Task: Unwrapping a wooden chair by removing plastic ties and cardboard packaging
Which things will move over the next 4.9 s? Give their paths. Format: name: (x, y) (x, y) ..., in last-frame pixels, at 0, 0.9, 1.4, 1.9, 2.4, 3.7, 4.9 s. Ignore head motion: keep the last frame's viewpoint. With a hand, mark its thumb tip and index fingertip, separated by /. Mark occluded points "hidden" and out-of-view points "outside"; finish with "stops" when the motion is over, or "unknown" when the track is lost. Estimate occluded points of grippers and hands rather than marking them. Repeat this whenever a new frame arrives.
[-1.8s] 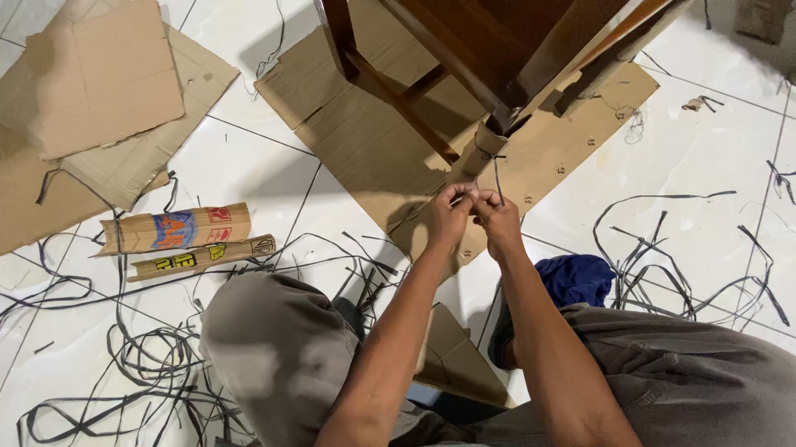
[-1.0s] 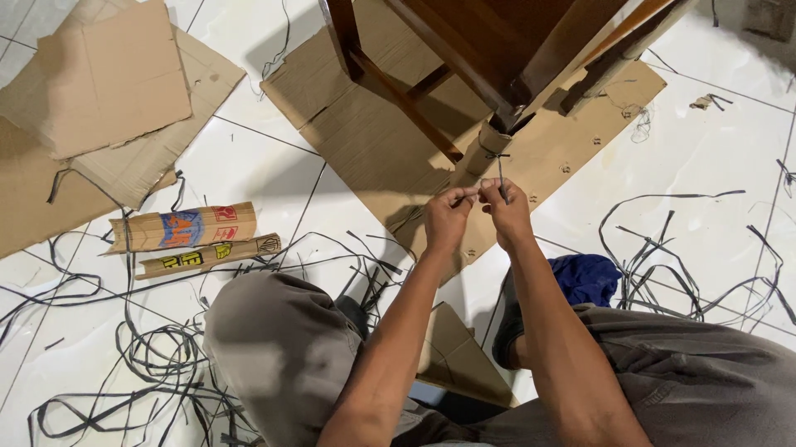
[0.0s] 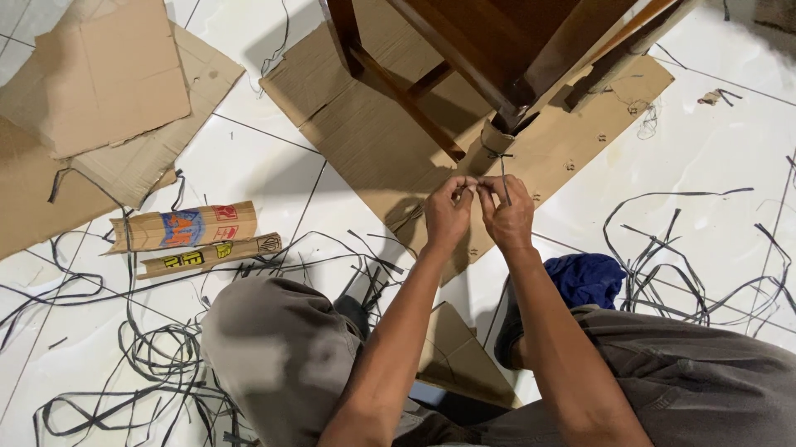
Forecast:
left hand: (471, 190)/(475, 183) (471, 180)/(472, 184) (475, 181)/(477, 185) (480, 177)/(480, 187) (476, 185)/(476, 188) (469, 187)/(470, 186) (473, 180)/(472, 184)

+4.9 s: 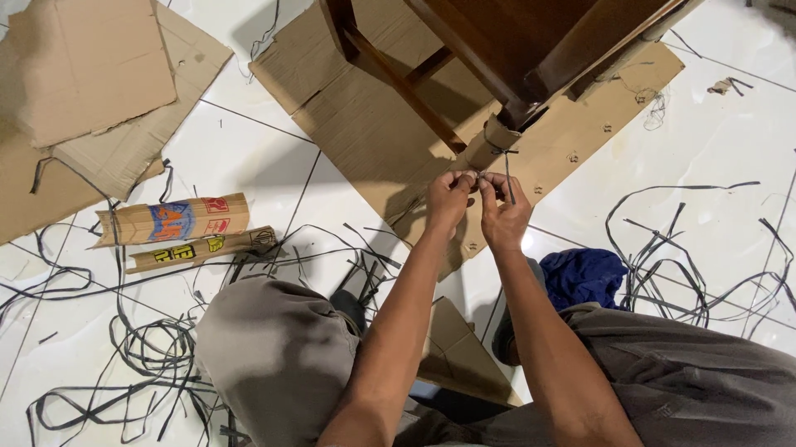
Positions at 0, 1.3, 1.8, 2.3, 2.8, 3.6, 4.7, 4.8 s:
left hand: (473, 173)/(471, 177) (469, 183)/(470, 179) (471, 180)/(473, 177) (473, 172)/(475, 179) (475, 174)/(475, 183) (477, 175)/(478, 178) (483, 190)/(484, 190) (485, 192)/(484, 192)
right hand: (483, 179)/(483, 178) (479, 182)/(478, 182) (480, 179)/(479, 173) (480, 176)/(479, 174) (484, 177)/(482, 175) (488, 175)/(507, 178) (488, 174)/(486, 176) (489, 177)/(487, 178)

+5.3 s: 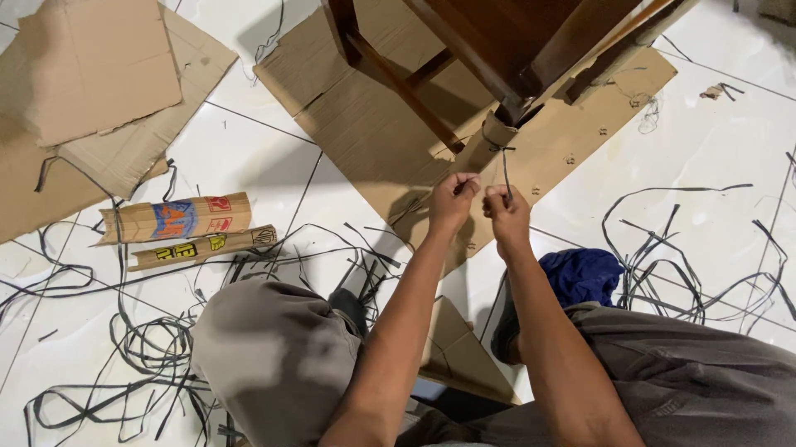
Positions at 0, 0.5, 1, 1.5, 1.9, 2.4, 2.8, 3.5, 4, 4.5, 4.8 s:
thin black plastic tie: (483, 184) (580, 198) (544, 230) (465, 244) (425, 252) (424, 244) (414, 245) hidden hidden hidden hidden
knotted bunch of black plastic ties: hidden hidden hidden hidden (391, 253) (391, 253) (391, 253) (390, 273) (299, 148) (393, 230) (389, 222)
left hand: (477, 183)/(477, 180) (453, 208)/(454, 208) (436, 228)/(436, 229) (397, 262)/(398, 260) (364, 285)/(353, 271) (351, 266)/(355, 263) (330, 250)/(333, 250) (221, 228)/(223, 224) (210, 243)/(219, 233) (365, 282)/(357, 256) (357, 262)/(355, 274)
right hand: (489, 192)/(488, 193) (587, 229)/(586, 231) (564, 275)/(566, 272) (500, 265)/(504, 264) (430, 277)/(431, 273) (416, 278)/(416, 275) (409, 258)/(410, 260) (394, 309)/(399, 298) (327, 171)/(337, 180) (401, 220)/(409, 223) (413, 231)/(419, 234)

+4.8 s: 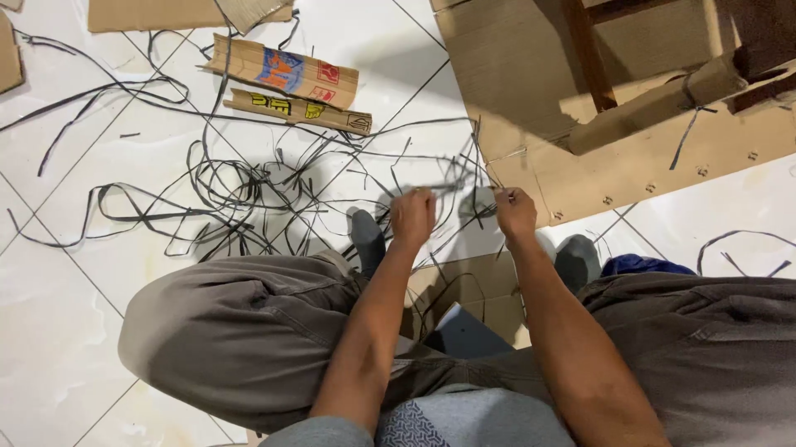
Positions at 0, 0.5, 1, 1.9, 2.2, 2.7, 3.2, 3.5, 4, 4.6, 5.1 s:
knotted bunch of black plastic ties: (475, 174) (507, 148) (774, 244) hidden hidden hidden hidden hidden hidden hidden hidden
short black plastic strip: hidden hidden hidden hidden hidden (478, 201) (431, 206) (436, 196) (515, 174) (527, 148) (509, 150)
left hand: (432, 199)/(428, 209) (484, 182)/(475, 169) (619, 236)/(622, 228) (597, 273)/(599, 267) (491, 238)/(491, 231) (417, 237)/(417, 231) (429, 219)/(432, 218) (434, 188)/(428, 181) (386, 169)/(374, 156) (424, 228)/(431, 197) (404, 220)/(414, 208)
right hand: (496, 191)/(498, 197) (498, 153)/(494, 168) (770, 269)/(769, 288) (649, 273)/(645, 275) (546, 205)/(537, 199) (473, 221)/(472, 211) (442, 218)/(447, 217) (444, 210)/(438, 211) (523, 151)/(519, 150) (526, 158)/(525, 154) (506, 163)/(504, 164)

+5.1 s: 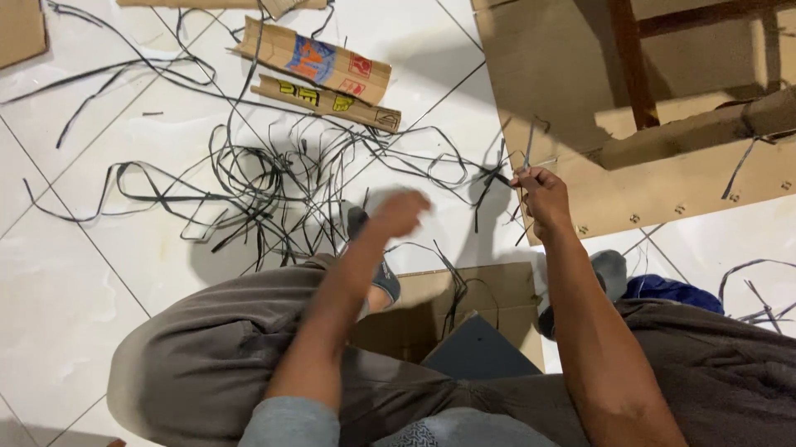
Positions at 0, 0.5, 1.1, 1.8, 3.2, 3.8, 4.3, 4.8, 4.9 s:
short black plastic strip: (527, 159) (526, 164) (531, 168) (530, 170) (460, 188) (500, 168) (548, 171) (597, 193) (612, 194)
left hand: (414, 219)/(425, 207) (434, 253)/(441, 249) (415, 210)/(413, 207) (456, 257)/(455, 249) (413, 192)/(414, 190) (501, 157)/(501, 181) (545, 153)/(542, 156) (601, 166)/(594, 170) (609, 168)/(602, 170)
right hand: (523, 172)/(521, 173) (524, 176)/(520, 174) (527, 182)/(525, 181) (527, 183)/(524, 182) (461, 198)/(455, 178) (525, 167)/(523, 154) (564, 192)/(564, 189) (608, 219)/(600, 219) (628, 224)/(620, 226)

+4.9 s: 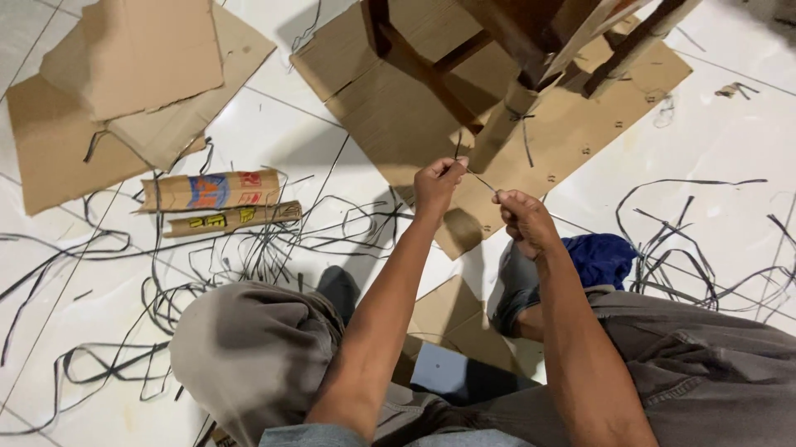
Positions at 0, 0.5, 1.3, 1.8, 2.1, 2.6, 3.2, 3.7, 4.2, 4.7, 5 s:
short black plastic strip: (480, 180) (584, 144) (517, 143) (516, 141) (515, 144) (500, 157) (495, 183) (499, 177) (495, 185) (500, 176) (499, 174)
left hand: (467, 163)/(465, 166) (491, 158)/(465, 135) (490, 150)/(495, 128) (495, 127)/(503, 87) (496, 128)/(500, 109) (476, 162)/(476, 167) (498, 179)/(495, 184) (494, 186)/(491, 186) (492, 199)/(487, 191) (488, 185)/(493, 176) (489, 175)/(491, 166)
right hand: (502, 196)/(499, 200) (588, 156)/(589, 164) (539, 133)/(526, 126) (539, 124)/(533, 125) (542, 123)/(537, 124) (528, 153)/(523, 157) (495, 197)/(496, 202) (506, 180)/(509, 179) (499, 173)/(498, 171) (504, 180)/(503, 177) (502, 179)/(503, 179)

